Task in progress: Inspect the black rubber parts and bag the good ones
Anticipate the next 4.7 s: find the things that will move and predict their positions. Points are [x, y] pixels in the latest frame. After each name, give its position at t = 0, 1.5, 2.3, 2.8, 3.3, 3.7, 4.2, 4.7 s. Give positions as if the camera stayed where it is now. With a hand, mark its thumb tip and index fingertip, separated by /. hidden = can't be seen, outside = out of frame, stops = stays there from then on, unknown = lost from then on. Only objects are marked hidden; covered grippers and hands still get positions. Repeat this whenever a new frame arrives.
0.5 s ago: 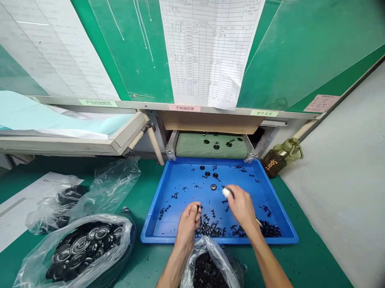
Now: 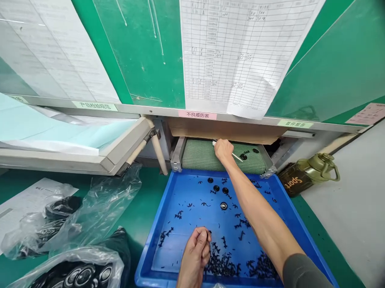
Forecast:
white-handled trimming knife: [232, 154] hidden outside [293, 255] [289, 263] [285, 271] stops
handful of small black rubber parts: [209, 234] outside [244, 269] [202, 252] [201, 256] outside outside outside
left hand: [205, 228]/[208, 239] outside [245, 273]/[241, 260] [206, 237]/[206, 237] [201, 240]/[205, 233] outside outside outside
right hand: [217, 144]/[216, 148] outside [257, 273]/[242, 271] [273, 241]/[261, 237] [262, 254]/[249, 252] [228, 209]/[221, 204] [245, 233]/[239, 227] [262, 253]/[258, 246]

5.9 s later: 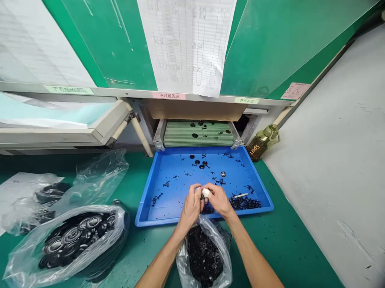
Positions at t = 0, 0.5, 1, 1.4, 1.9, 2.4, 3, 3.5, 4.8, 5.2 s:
stack of black rubber discs: [202, 194] [191, 186] [194, 187] [201, 189] [194, 184] [185, 181] [194, 188] [183, 186] [196, 194] [189, 186]
left hand: [202, 189]/[204, 188] [192, 178]/[193, 182] [196, 180]/[199, 182] [201, 184]/[202, 185] [193, 180]/[195, 182] [183, 175]/[186, 178] [195, 180]/[195, 184] [185, 179]/[184, 177] [200, 183]/[200, 190] [192, 178]/[193, 181]
right hand: [206, 191]/[199, 191] [223, 177]/[220, 174] [211, 182]/[209, 178] [204, 190]/[202, 186] [205, 177]/[199, 174] [206, 170]/[202, 167] [199, 182]/[192, 182] [205, 160]/[206, 158] [203, 187]/[198, 183] [206, 178]/[199, 175]

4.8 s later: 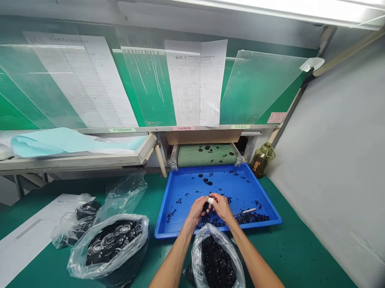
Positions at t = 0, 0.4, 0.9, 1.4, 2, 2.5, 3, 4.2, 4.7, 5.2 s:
stack of black rubber discs: [206, 206] [200, 199] [200, 202] [207, 202] [197, 196] [198, 198] [202, 198] [203, 199] [198, 198] [202, 201]
left hand: [209, 195]/[209, 202] [202, 191]/[203, 194] [201, 192]/[202, 194] [210, 197]/[209, 204] [198, 189]/[198, 191] [198, 188]/[201, 192] [201, 190]/[202, 195] [206, 190]/[206, 199] [199, 188]/[198, 187] [205, 191]/[205, 191]
right hand: [213, 199]/[207, 196] [214, 192]/[208, 190] [212, 187]/[207, 186] [213, 201]/[210, 201] [208, 180]/[206, 178] [206, 189]/[200, 186] [207, 191]/[202, 193] [208, 195]/[203, 195] [231, 156]/[230, 157] [215, 186]/[217, 187]

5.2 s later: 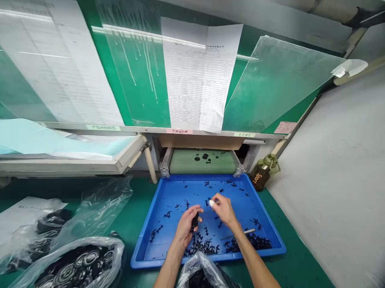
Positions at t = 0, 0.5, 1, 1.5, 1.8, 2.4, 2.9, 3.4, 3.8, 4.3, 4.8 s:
stack of black rubber discs: [195, 221] [200, 221] [189, 216] [185, 217] [188, 217] [194, 215] [186, 218] [184, 219] [192, 218] [193, 217] [185, 217]
left hand: [199, 208]/[199, 207] [203, 211]/[201, 215] [191, 206]/[192, 206] [185, 205]/[185, 203] [185, 203]/[189, 204] [198, 208]/[198, 215] [186, 207]/[185, 203] [184, 205]/[185, 203] [193, 205]/[195, 212] [192, 205]/[194, 210] [185, 205]/[186, 203]
right hand: [211, 202]/[213, 203] [209, 220]/[202, 215] [204, 197]/[201, 197] [197, 160]/[195, 159] [197, 194]/[189, 190] [203, 211]/[197, 213] [209, 155]/[208, 155] [209, 157]/[207, 157] [199, 210]/[192, 209] [200, 205]/[194, 208] [206, 160]/[204, 158]

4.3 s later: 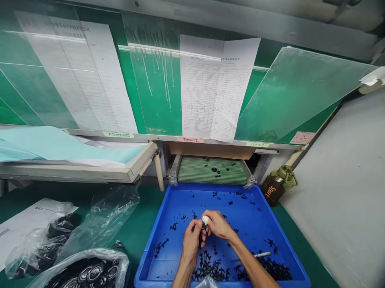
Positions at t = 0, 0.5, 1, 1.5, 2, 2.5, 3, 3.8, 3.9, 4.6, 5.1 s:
white-handled trimming knife: [257, 255] [257, 255] [257, 255] [257, 255] [257, 255] [257, 255] [252, 250] [264, 263] [264, 271] outside outside
stack of black rubber discs: [202, 232] [194, 231] [202, 236] [216, 262] outside hidden hidden hidden hidden hidden hidden
small black rubber cap: hidden hidden hidden hidden hidden hidden [220, 175] [230, 234] [232, 243] [231, 269] [229, 266]
left hand: [202, 218]/[203, 224] [194, 217]/[194, 215] [205, 222]/[206, 229] [218, 256]/[217, 264] outside [119, 265]/[126, 255] [222, 178]/[222, 172] [232, 238]/[229, 230] [234, 248]/[230, 235] [234, 274]/[229, 260] [232, 273]/[227, 258]
right hand: [209, 218]/[203, 222] [216, 169]/[214, 167] [209, 222]/[202, 222] [219, 247]/[214, 243] [245, 262]/[240, 264] [251, 258]/[243, 257] [247, 247]/[236, 241] [248, 250]/[237, 242] [249, 258]/[237, 249] [249, 285]/[233, 271] [250, 286]/[233, 273]

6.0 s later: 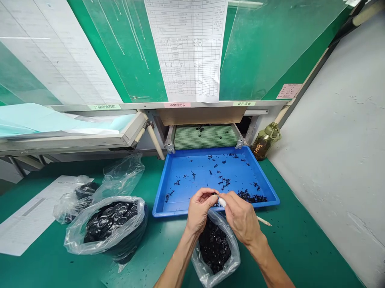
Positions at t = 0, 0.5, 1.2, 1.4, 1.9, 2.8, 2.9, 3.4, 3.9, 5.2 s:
white-handled trimming knife: [247, 211] hidden hidden hidden hidden [250, 222] [248, 222] [248, 214] [247, 209] [250, 212]
small black rubber cap: [215, 195] [214, 186] hidden hidden hidden hidden hidden hidden hidden hidden
small black rubber cap: hidden hidden hidden [207, 171] [208, 190] [216, 199] [216, 200] [213, 192] [209, 194] hidden
left hand: [217, 197]/[214, 192] [215, 186]/[212, 183] [199, 176]/[197, 176] [203, 172]/[205, 172] [207, 189]/[210, 186] [216, 200]/[218, 195] [217, 200]/[217, 195] [213, 191]/[217, 189] [211, 194]/[212, 191] [191, 234]/[194, 225]
right hand: [228, 203]/[217, 197] [222, 189]/[216, 193] [219, 143]/[214, 142] [211, 168]/[204, 169] [225, 193]/[214, 182] [228, 208]/[219, 200] [226, 208]/[217, 202] [227, 195]/[219, 195] [232, 197]/[226, 192] [232, 196]/[230, 194]

